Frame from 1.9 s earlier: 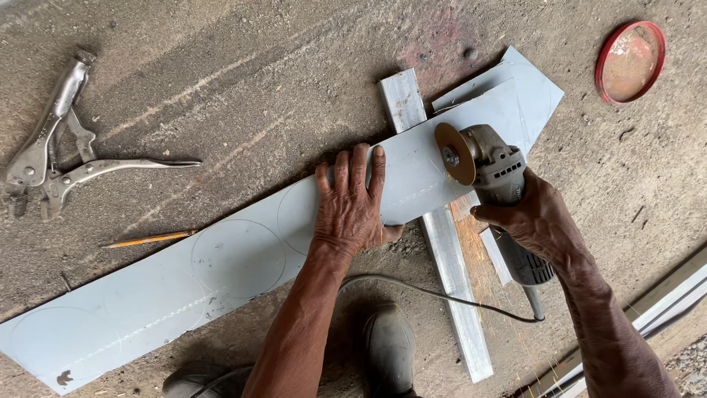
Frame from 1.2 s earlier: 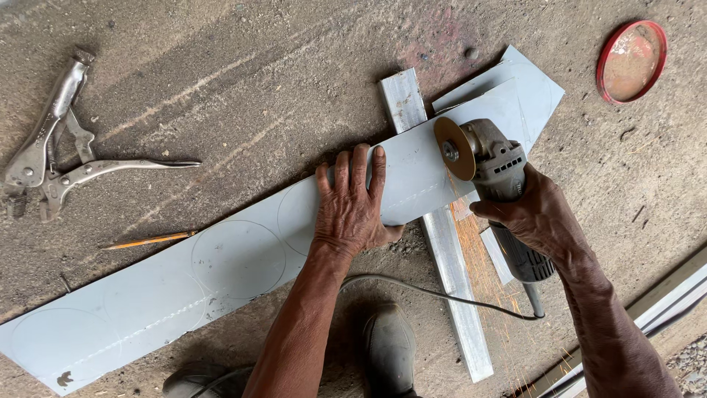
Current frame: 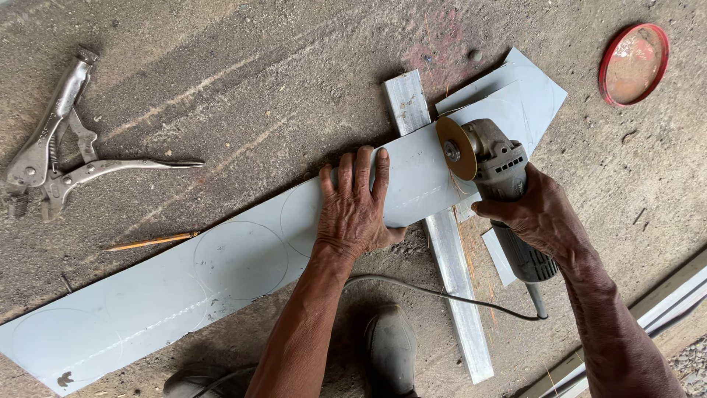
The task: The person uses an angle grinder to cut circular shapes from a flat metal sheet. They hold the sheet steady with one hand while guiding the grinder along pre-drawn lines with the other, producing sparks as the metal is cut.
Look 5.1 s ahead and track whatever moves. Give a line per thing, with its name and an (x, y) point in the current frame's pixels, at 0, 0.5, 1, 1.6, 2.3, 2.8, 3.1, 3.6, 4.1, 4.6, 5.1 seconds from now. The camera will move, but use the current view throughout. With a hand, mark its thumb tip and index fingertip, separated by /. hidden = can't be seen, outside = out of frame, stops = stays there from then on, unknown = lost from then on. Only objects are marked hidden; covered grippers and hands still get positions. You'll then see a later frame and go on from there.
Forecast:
corded angle grinder: (502, 190) (499, 181) (501, 183) (582, 191) (609, 245) (562, 236) (544, 234) (536, 234) (540, 230) (542, 227) (555, 229)
long metal sheet with drawn circles: (278, 239) (278, 239) (278, 238) (269, 241) (347, 205) (354, 191) (355, 195) (364, 191) stops
left hand: (401, 230)/(379, 153) (401, 230)/(377, 153) (402, 228)/(377, 151) (402, 222)/(377, 149) (413, 238)/(373, 142) (401, 218)/(389, 144) (410, 218)/(402, 143) (414, 216)/(407, 139) (421, 214)/(410, 135) (423, 213)/(411, 133) (425, 210)/(420, 129)
right hand: (477, 213)/(496, 182) (474, 211)/(489, 175) (477, 206)/(496, 174) (557, 211)/(556, 181) (587, 258)/(588, 231) (536, 251)/(548, 231) (522, 254)/(541, 218) (513, 252)/(534, 212) (519, 247)/(538, 210) (523, 245)/(539, 214) (534, 247)/(550, 210)

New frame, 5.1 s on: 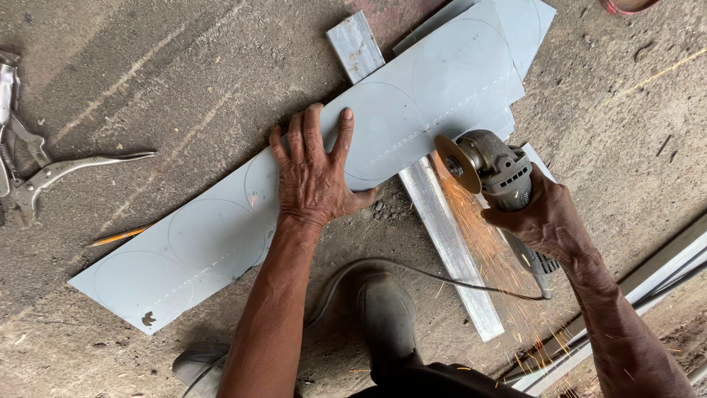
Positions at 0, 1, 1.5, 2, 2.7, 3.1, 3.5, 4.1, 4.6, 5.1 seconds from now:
corded angle grinder: (507, 195) (514, 191) (516, 189) (516, 182) (513, 181) (511, 178) (509, 178) (510, 174) (509, 171) (505, 170)
right hand: (485, 216)/(504, 175) (492, 216)/(511, 181) (494, 216)/(515, 183) (493, 210)/(514, 175) (491, 208)/(509, 169) (489, 206)/(507, 172) (488, 206)/(505, 170) (486, 201)/(503, 165) (485, 199)/(497, 160) (483, 199)/(497, 165)

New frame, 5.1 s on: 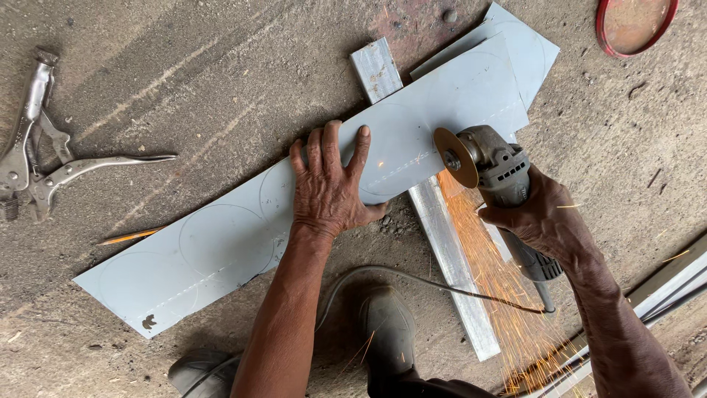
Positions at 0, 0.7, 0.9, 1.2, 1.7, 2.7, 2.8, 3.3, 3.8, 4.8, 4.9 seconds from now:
corded angle grinder: (505, 192) (503, 188) (501, 184) (501, 180) (503, 187) (505, 178) (505, 175) (503, 168) (503, 167) (498, 159) (498, 157)
right hand: (483, 218)/(497, 187) (480, 214)/(498, 180) (479, 210)/(497, 179) (478, 207)/(495, 170) (479, 213)/(500, 179) (481, 204)/(499, 169) (481, 201)/(501, 165) (478, 194)/(497, 165) (476, 192)/(496, 159) (475, 184)/(493, 157) (475, 182)/(493, 157)

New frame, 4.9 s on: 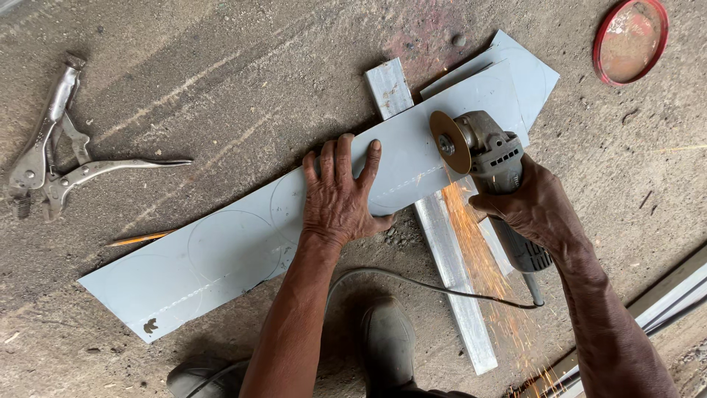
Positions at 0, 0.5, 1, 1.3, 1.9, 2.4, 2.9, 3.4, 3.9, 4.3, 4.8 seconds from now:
corded angle grinder: (498, 180) (498, 181) (499, 179) (497, 176) (494, 168) (495, 178) (499, 172) (496, 163) (498, 178) (494, 158) (496, 166)
right hand: (476, 203)/(493, 180) (475, 207)/(494, 180) (478, 207)/(490, 179) (478, 203)/(495, 174) (475, 195)/(480, 171) (475, 204)/(494, 177) (480, 197)/(494, 175) (471, 191)/(490, 164) (480, 205)/(487, 181) (476, 188)/(484, 164) (476, 197)/(485, 170)

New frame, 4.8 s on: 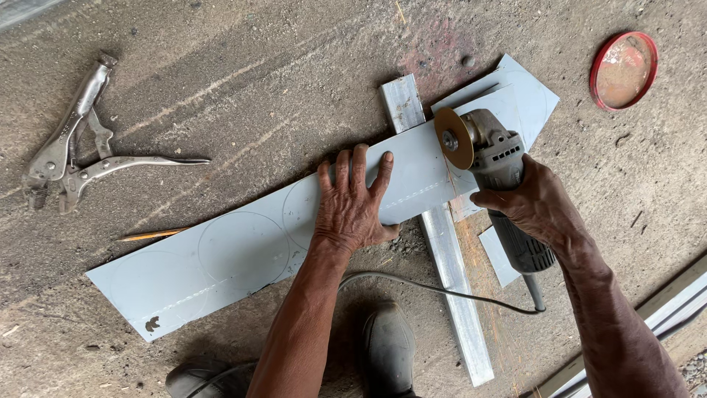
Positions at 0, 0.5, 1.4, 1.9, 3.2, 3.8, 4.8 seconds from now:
corded angle grinder: (500, 180) (499, 183) (498, 189) (497, 180) (606, 245) (543, 248) (515, 249)
long metal sheet with drawn circles: (312, 212) (312, 214) (307, 218) (287, 230) (362, 197) (373, 192) (375, 191)
left hand: (393, 229)/(386, 157) (394, 230)/(386, 157) (394, 234)/(387, 162) (392, 234)/(385, 162) (399, 244)/(365, 156) (390, 236)/(385, 160) (399, 235)/(386, 161)
right hand: (480, 209)/(489, 184) (483, 209)/(477, 200) (475, 212)/(493, 191) (474, 203)/(488, 184) (578, 258)/(588, 232) (519, 266)/(533, 241) (494, 265)/(517, 234)

